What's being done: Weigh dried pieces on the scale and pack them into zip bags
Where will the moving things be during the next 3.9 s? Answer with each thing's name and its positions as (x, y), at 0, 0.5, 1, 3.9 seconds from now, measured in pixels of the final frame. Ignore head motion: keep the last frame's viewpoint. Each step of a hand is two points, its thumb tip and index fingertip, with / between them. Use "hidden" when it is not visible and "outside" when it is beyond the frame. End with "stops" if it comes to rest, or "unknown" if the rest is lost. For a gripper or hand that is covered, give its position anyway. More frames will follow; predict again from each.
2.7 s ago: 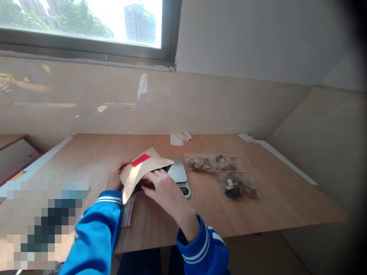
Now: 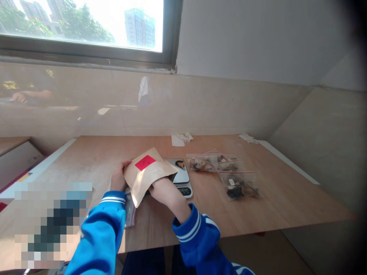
brown paper pouch with red label: (148, 173) (149, 174) (145, 167) (143, 162)

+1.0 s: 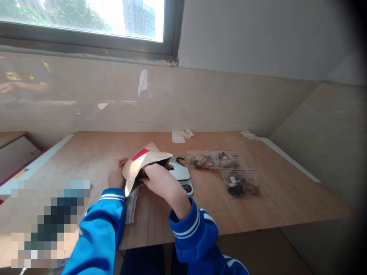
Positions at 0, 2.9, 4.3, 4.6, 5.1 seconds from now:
brown paper pouch with red label: (144, 163) (142, 159) (132, 143) stops
right hand: (141, 178)/(136, 173) (146, 168)/(131, 166) (183, 160)/(175, 156) (183, 162)/(172, 158) (182, 161)/(171, 156)

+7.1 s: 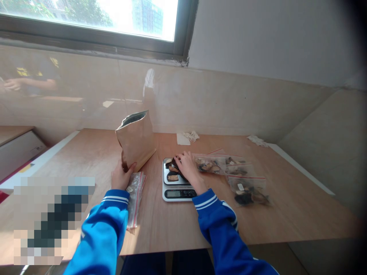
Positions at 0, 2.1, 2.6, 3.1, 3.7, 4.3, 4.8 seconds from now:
brown paper pouch with red label: (136, 141) (151, 169) (149, 169) (144, 156) (137, 140) stops
right hand: (176, 158)/(175, 156) (130, 175)/(129, 172) (142, 184)/(142, 173) (168, 169)/(161, 165) (196, 168)/(190, 171) (181, 163)/(183, 166) (198, 158)/(197, 159)

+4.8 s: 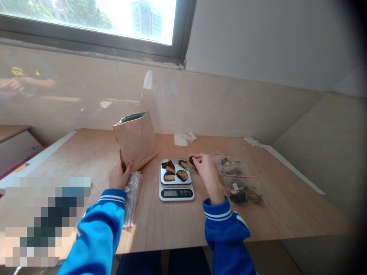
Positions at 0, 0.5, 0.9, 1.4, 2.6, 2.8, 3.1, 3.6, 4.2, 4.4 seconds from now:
dark curled dried piece: (192, 160) (198, 173) (201, 176) (204, 180) (204, 181) (203, 181) (202, 182) (202, 182) (199, 180) (199, 180)
left hand: (132, 162)/(127, 164) (132, 162)/(127, 163) (132, 162)/(127, 163) (131, 162)/(126, 163) (134, 189)/(139, 181) (138, 196)/(140, 184) (138, 195)/(140, 184) (138, 195)/(141, 185) (126, 177)/(102, 166) (131, 160)/(116, 153)
right hand: (194, 159)/(193, 160) (193, 161)/(190, 164) (181, 155)/(180, 157) (203, 176)/(198, 174) (203, 181)/(199, 178) (203, 181)/(198, 178) (201, 182)/(197, 179) stops

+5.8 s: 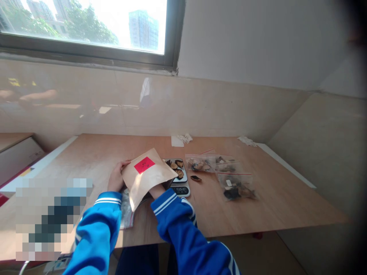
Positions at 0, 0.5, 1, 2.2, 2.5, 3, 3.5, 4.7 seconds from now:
brown paper pouch with red label: (147, 175) (145, 170) (138, 149) (133, 144) stops
rounded tan dried piece: (179, 174) (179, 174) hidden (179, 174) (179, 175) (187, 178) (195, 181) (197, 177)
narrow tan dried piece: hidden hidden (167, 170) (178, 171) (177, 176) stops

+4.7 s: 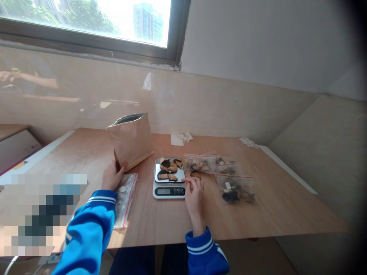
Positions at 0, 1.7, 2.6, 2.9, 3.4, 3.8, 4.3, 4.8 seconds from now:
clear zip bag with red seal: (122, 200) hidden (143, 194) (139, 170) stops
narrow tan dried piece: (173, 177) (173, 177) (173, 177) (173, 177) (172, 176) (172, 176) (174, 176) (140, 174)
right hand: (190, 183)/(182, 181) (193, 185)/(192, 175) (163, 190)/(164, 192) (179, 189)/(176, 179) (172, 175)/(170, 169) (171, 177)/(170, 171) (175, 173)/(172, 171) (150, 162)/(150, 155)

